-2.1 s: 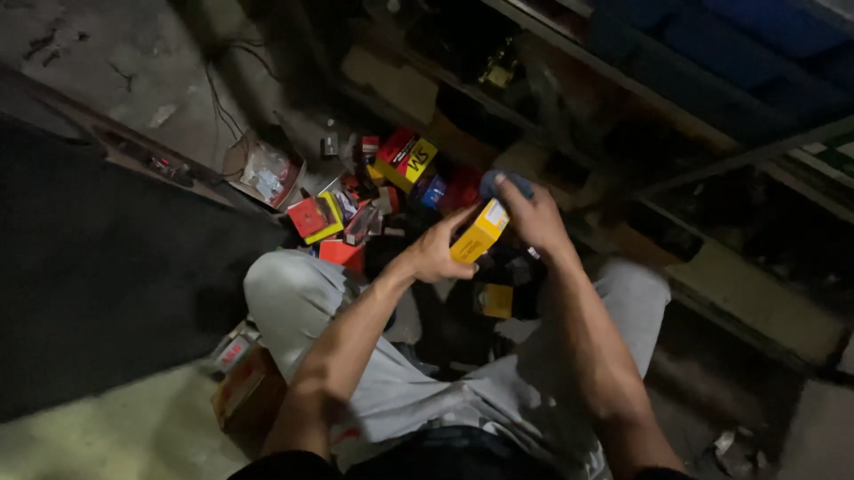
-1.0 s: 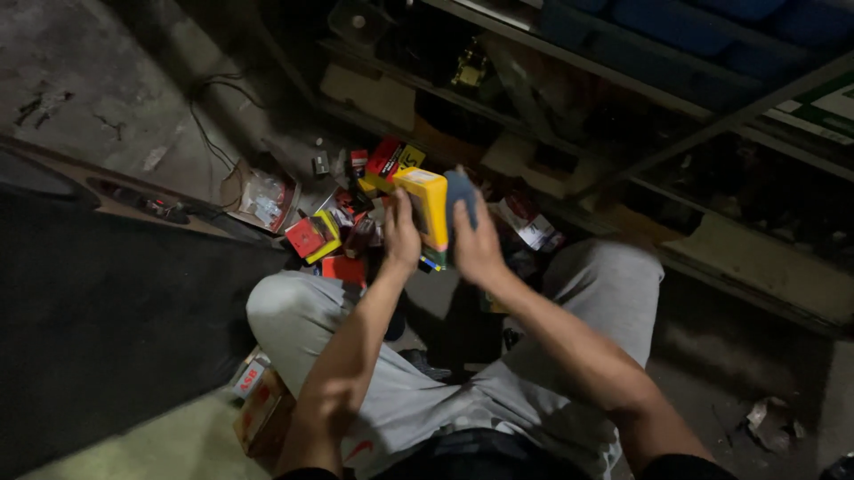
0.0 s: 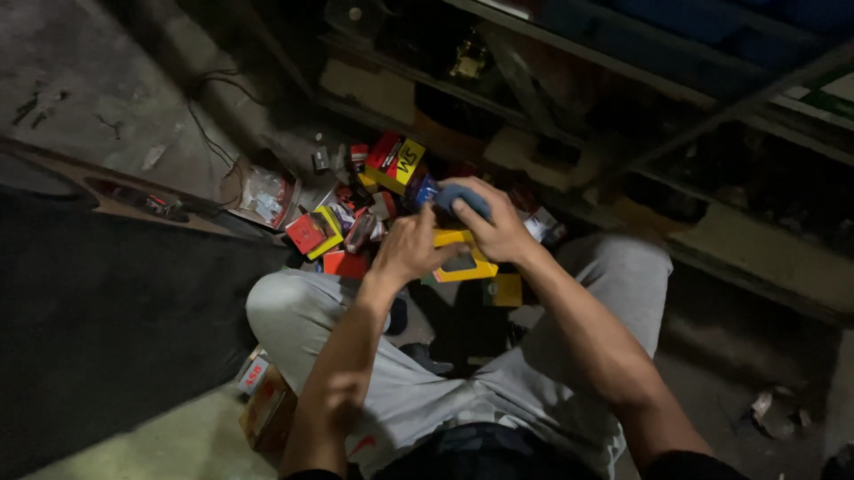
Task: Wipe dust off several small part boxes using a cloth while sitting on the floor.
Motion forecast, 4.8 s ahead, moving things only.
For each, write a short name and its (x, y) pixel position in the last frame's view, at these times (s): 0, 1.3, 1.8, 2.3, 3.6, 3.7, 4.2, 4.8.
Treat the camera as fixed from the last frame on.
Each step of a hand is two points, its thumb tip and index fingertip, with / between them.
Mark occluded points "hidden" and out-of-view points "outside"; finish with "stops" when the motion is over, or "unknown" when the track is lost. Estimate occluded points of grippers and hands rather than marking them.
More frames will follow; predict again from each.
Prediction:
yellow and green part box: (462, 256) (395, 185) (463, 246) (442, 210) (439, 237) (432, 241) (426, 242) (425, 245)
blue cloth: (463, 201) (441, 207) (489, 171) (488, 185) (490, 209) (468, 237) (462, 236) (477, 219)
left hand: (465, 243)/(438, 203) (380, 179)/(367, 169) (450, 220)/(444, 194) (427, 204)/(419, 190) (432, 246)/(406, 174) (437, 252)/(411, 184) (429, 250)/(402, 190) (411, 243)/(395, 172)
right hand: (455, 199)/(446, 182) (436, 225)/(430, 187) (498, 159)/(493, 183) (471, 185)/(477, 170) (485, 220)/(466, 193) (467, 253)/(445, 219) (462, 262)/(436, 228) (479, 210)/(460, 192)

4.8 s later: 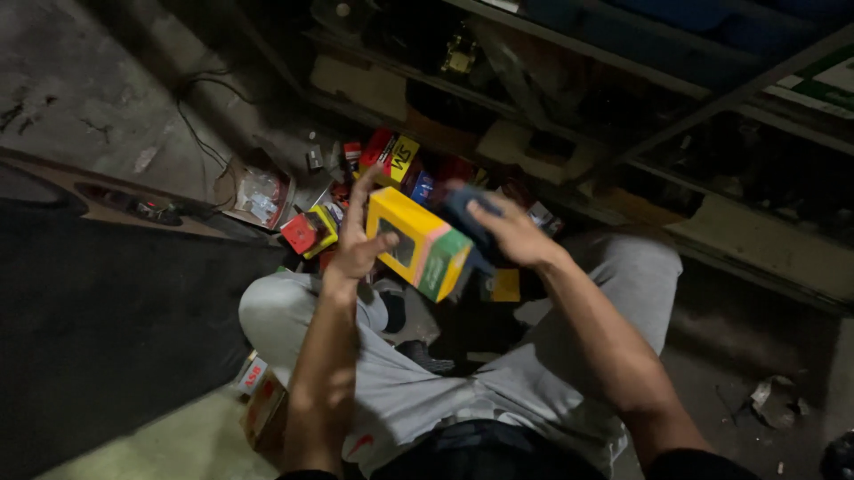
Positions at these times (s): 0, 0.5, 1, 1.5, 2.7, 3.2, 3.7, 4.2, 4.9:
yellow and green part box: (418, 244) (437, 240) (430, 213) (440, 184) (439, 236) (383, 172) (426, 207) (408, 197) (447, 241)
blue cloth: (470, 216) (494, 209) (482, 202) (502, 176) (493, 183) (463, 199) (479, 180) (474, 183) (446, 193)
left hand: (403, 242)/(385, 171) (422, 224)/(415, 175) (425, 218)/(413, 186) (432, 208)/(430, 189) (423, 221)/(445, 213) (368, 176)/(388, 166) (420, 207)/(436, 200) (365, 197)/(409, 174) (420, 210)/(437, 185)
right hand: (471, 206)/(452, 189) (479, 209)/(472, 194) (465, 209)/(462, 175) (498, 178)/(495, 156) (496, 175)/(485, 162) (455, 205)/(451, 179) (465, 175)/(471, 157) (463, 181)/(476, 158) (436, 206)/(435, 159)

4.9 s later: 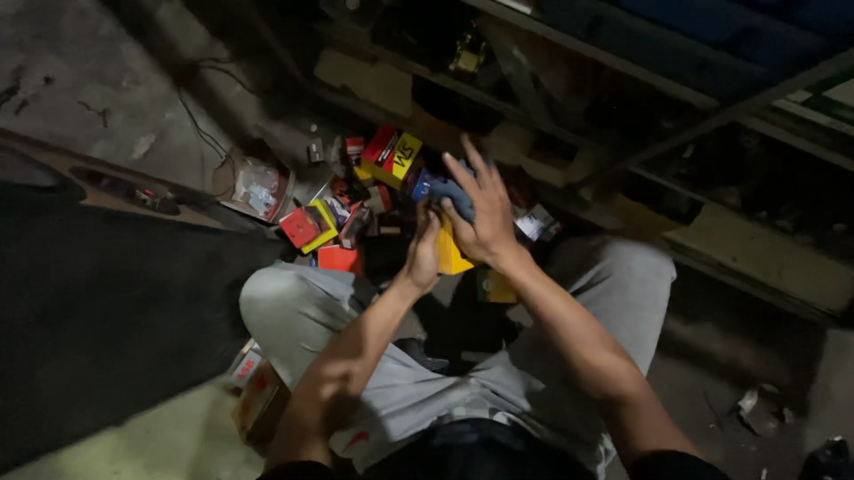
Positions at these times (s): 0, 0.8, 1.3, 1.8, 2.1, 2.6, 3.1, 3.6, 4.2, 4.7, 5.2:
yellow and green part box: (451, 245) (456, 229) (457, 225) (442, 219) (442, 240) (446, 247) (440, 237) (411, 219) (427, 223) (413, 194) (432, 203)
blue cloth: (454, 197) (487, 192) (502, 204) (469, 209) (454, 217) (460, 217) (447, 224) (430, 237) (466, 204) (442, 257) (461, 252)
left hand: (426, 213)/(443, 189) (459, 251)/(454, 211) (445, 224)/(441, 188) (445, 228)/(413, 176) (431, 214)/(445, 185) (438, 216)/(443, 186) (432, 218)/(438, 190) (381, 200)/(412, 182) (397, 209)/(419, 181) (410, 225)/(389, 177) (418, 234)/(392, 193)
right hand: (442, 209)/(444, 163) (481, 192)/(470, 183) (514, 168)/(474, 166) (466, 212)/(457, 198) (453, 223)/(461, 183) (461, 217)/(462, 184) (441, 235)/(443, 200) (422, 244)/(423, 212) (460, 200)/(451, 196) (457, 209)/(428, 217) (478, 202)/(442, 205)

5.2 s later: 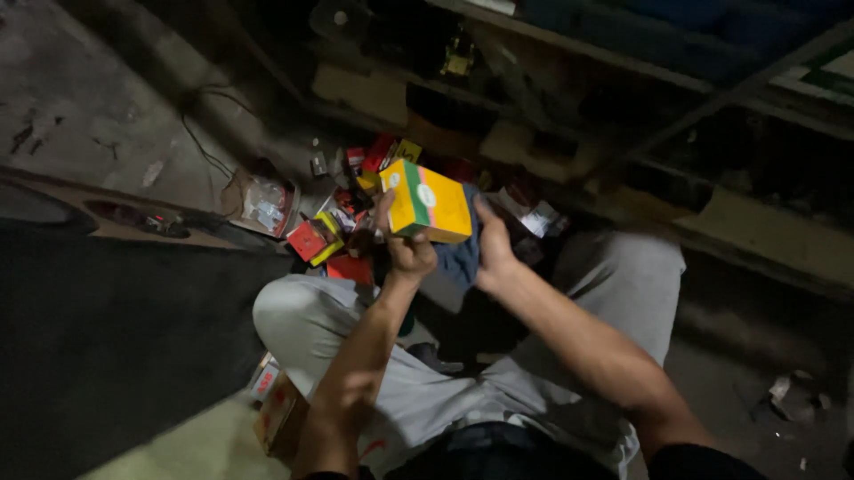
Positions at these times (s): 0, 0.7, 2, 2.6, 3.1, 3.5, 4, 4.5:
yellow and green part box: (426, 203) (403, 211) (450, 245) (432, 230) (424, 216) (416, 188) (442, 197) (430, 221)
blue cloth: (460, 249) (452, 231) (485, 194) (459, 196) (449, 196) (448, 202) (484, 181) (451, 217)
left hand: (415, 234)/(386, 196) (362, 198)/(375, 175) (457, 230)/(448, 192) (443, 233)/(427, 180) (434, 227)/(424, 192) (418, 210)/(395, 178) (432, 220)/(428, 189) (405, 199)/(405, 173)
right hand: (473, 198)/(438, 203) (433, 234)/(437, 205) (473, 194)/(473, 182) (452, 197)/(457, 173) (445, 198)/(438, 173) (440, 213)/(436, 191) (475, 180)/(482, 173) (447, 212)/(444, 178)

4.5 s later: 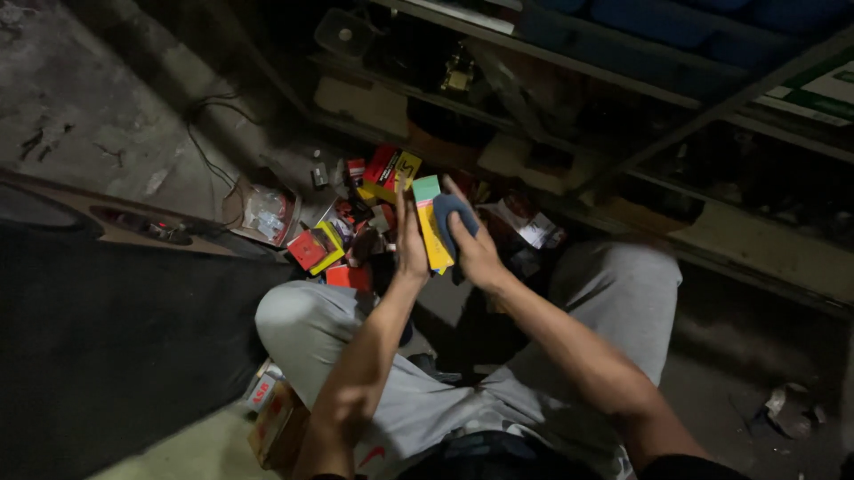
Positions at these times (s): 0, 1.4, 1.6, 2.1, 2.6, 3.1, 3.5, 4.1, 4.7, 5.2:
yellow and green part box: (432, 224) (429, 236) (435, 216) (434, 232) (417, 208) (453, 245) (442, 225) (406, 211) (432, 204) (435, 211)
blue cloth: (454, 220) (459, 202) (461, 207) (456, 204) (461, 200) (484, 187) (477, 184) (454, 214) (452, 208) (450, 222)
left hand: (408, 202)/(409, 176) (444, 249)/(433, 186) (442, 241)/(429, 183) (439, 240)/(436, 196) (414, 211)/(388, 172) (439, 225)/(434, 187) (450, 222)/(438, 197) (394, 203)/(410, 188) (408, 205)/(406, 177) (438, 228)/(425, 174)
right hand: (450, 215)/(448, 182) (454, 204)/(455, 181) (452, 207)/(449, 184) (448, 211)/(441, 190) (454, 198)/(446, 180) (473, 182)/(477, 173) (468, 186)/(464, 172) (450, 215)/(449, 189) (454, 198)/(445, 173) (446, 221)/(451, 179)

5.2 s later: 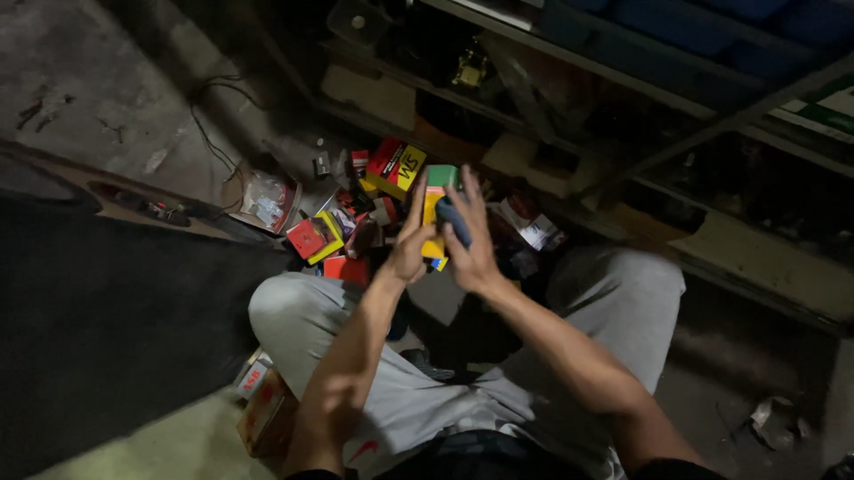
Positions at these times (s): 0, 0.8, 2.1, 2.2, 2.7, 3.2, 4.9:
yellow and green part box: (436, 209) (442, 195) (459, 208) (458, 213) (479, 229) (477, 242) hidden
blue cloth: (452, 221) (490, 203) (464, 236) (474, 204) (529, 222) (515, 199) (513, 242)
left hand: (440, 227)/(428, 172) (421, 199)/(408, 161) (433, 196)/(443, 169) (440, 200)/(455, 176) (467, 221)/(456, 182) (483, 260)/(471, 196) unknown
right hand: (448, 220)/(456, 178) (489, 194)/(482, 179) (455, 241)/(454, 204) (468, 215)/(468, 176) (530, 218)/(509, 207) (511, 202)/(497, 206) (521, 201)/(510, 211)

